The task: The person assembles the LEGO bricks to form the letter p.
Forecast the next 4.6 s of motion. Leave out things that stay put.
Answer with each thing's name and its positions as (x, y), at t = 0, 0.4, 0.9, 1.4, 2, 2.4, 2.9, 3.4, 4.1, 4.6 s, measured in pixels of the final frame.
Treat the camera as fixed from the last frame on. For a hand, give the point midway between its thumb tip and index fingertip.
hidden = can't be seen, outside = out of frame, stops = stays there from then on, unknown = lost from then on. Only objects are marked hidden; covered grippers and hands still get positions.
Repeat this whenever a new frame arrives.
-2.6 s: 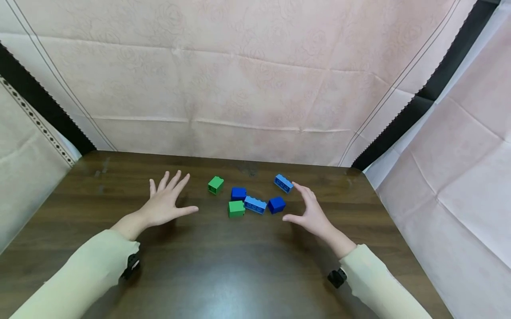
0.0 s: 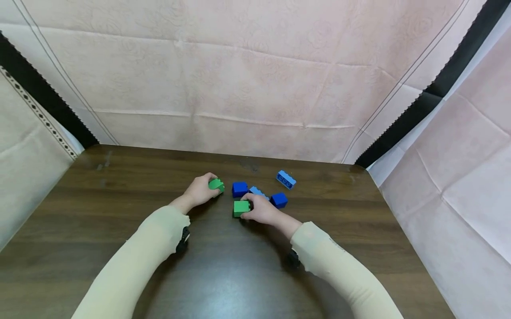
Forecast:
green square brick: (216, 185) (219, 191) (223, 200) (220, 207) (220, 215) (223, 218) (232, 222) (239, 224) (243, 228) (242, 228)
green square brick: (241, 208) (244, 209) (251, 211) (255, 213) (259, 214) (258, 213) (258, 210) (255, 209) (249, 211) (248, 215)
left hand: (216, 184) (217, 189) (220, 198) (219, 205) (220, 217) (223, 220) (232, 224) (238, 227) stops
right hand: (238, 210) (241, 210) (247, 212) (251, 215) (253, 215) (253, 213) (253, 211) (249, 211) (243, 213) (242, 217)

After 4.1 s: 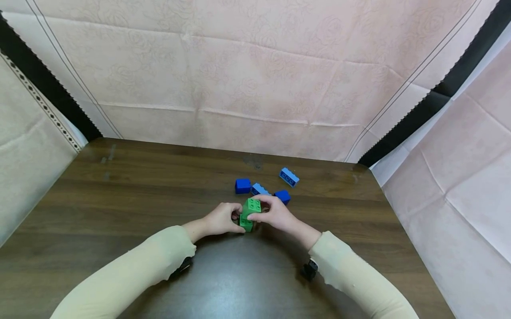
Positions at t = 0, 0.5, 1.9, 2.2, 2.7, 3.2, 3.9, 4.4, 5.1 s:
right hand: (246, 210) (245, 214) (244, 213) (245, 213) (244, 214) (246, 215) (249, 213) (267, 194) (263, 190)

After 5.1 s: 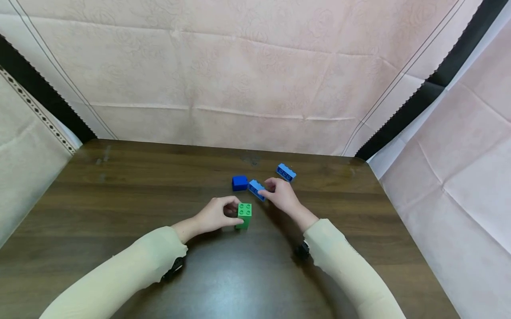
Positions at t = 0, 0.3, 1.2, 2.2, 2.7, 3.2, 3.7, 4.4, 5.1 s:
long light blue brick: (257, 189) (257, 189) (259, 189) (261, 187) (260, 192) (254, 201) (252, 205) stops
right hand: (260, 187) (259, 189) (259, 190) (257, 188) (253, 193) (248, 200) (246, 205) stops

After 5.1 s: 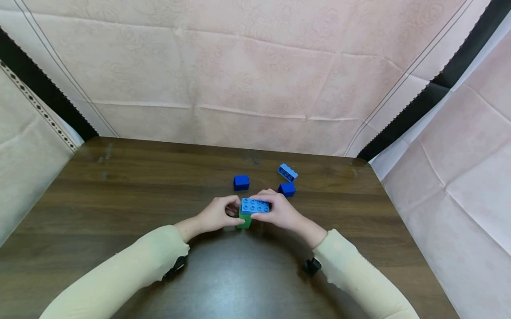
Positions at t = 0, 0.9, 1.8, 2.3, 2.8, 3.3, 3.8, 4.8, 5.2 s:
right hand: (248, 208) (246, 208) (242, 207) (241, 208) (250, 209) (250, 209) (259, 206) (284, 190) (285, 195)

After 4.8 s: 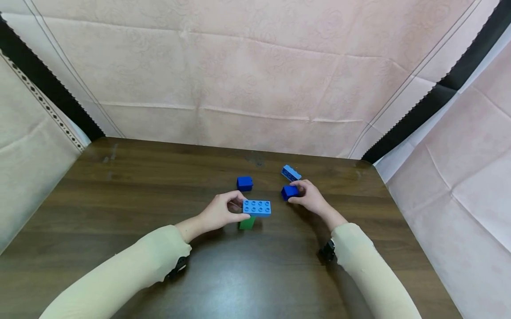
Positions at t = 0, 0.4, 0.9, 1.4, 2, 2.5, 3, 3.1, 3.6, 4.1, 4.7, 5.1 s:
dark blue square brick: (290, 192) (290, 195) (293, 192) (294, 192) (289, 190) (284, 187) (275, 188) (271, 189) (259, 196) (255, 199) stops
right hand: (287, 192) (288, 196) (290, 193) (290, 191) (286, 188) (280, 186) (270, 188) (267, 190) (255, 197) (249, 200) stops

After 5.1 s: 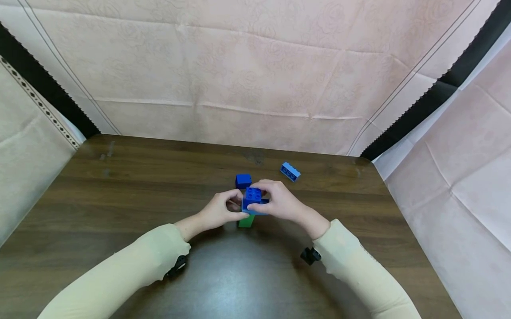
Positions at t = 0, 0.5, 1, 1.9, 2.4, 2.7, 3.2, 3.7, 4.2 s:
right hand: (246, 200) (246, 201) (248, 196) (248, 199) (249, 199) (250, 199) (251, 195) (258, 175) (248, 178)

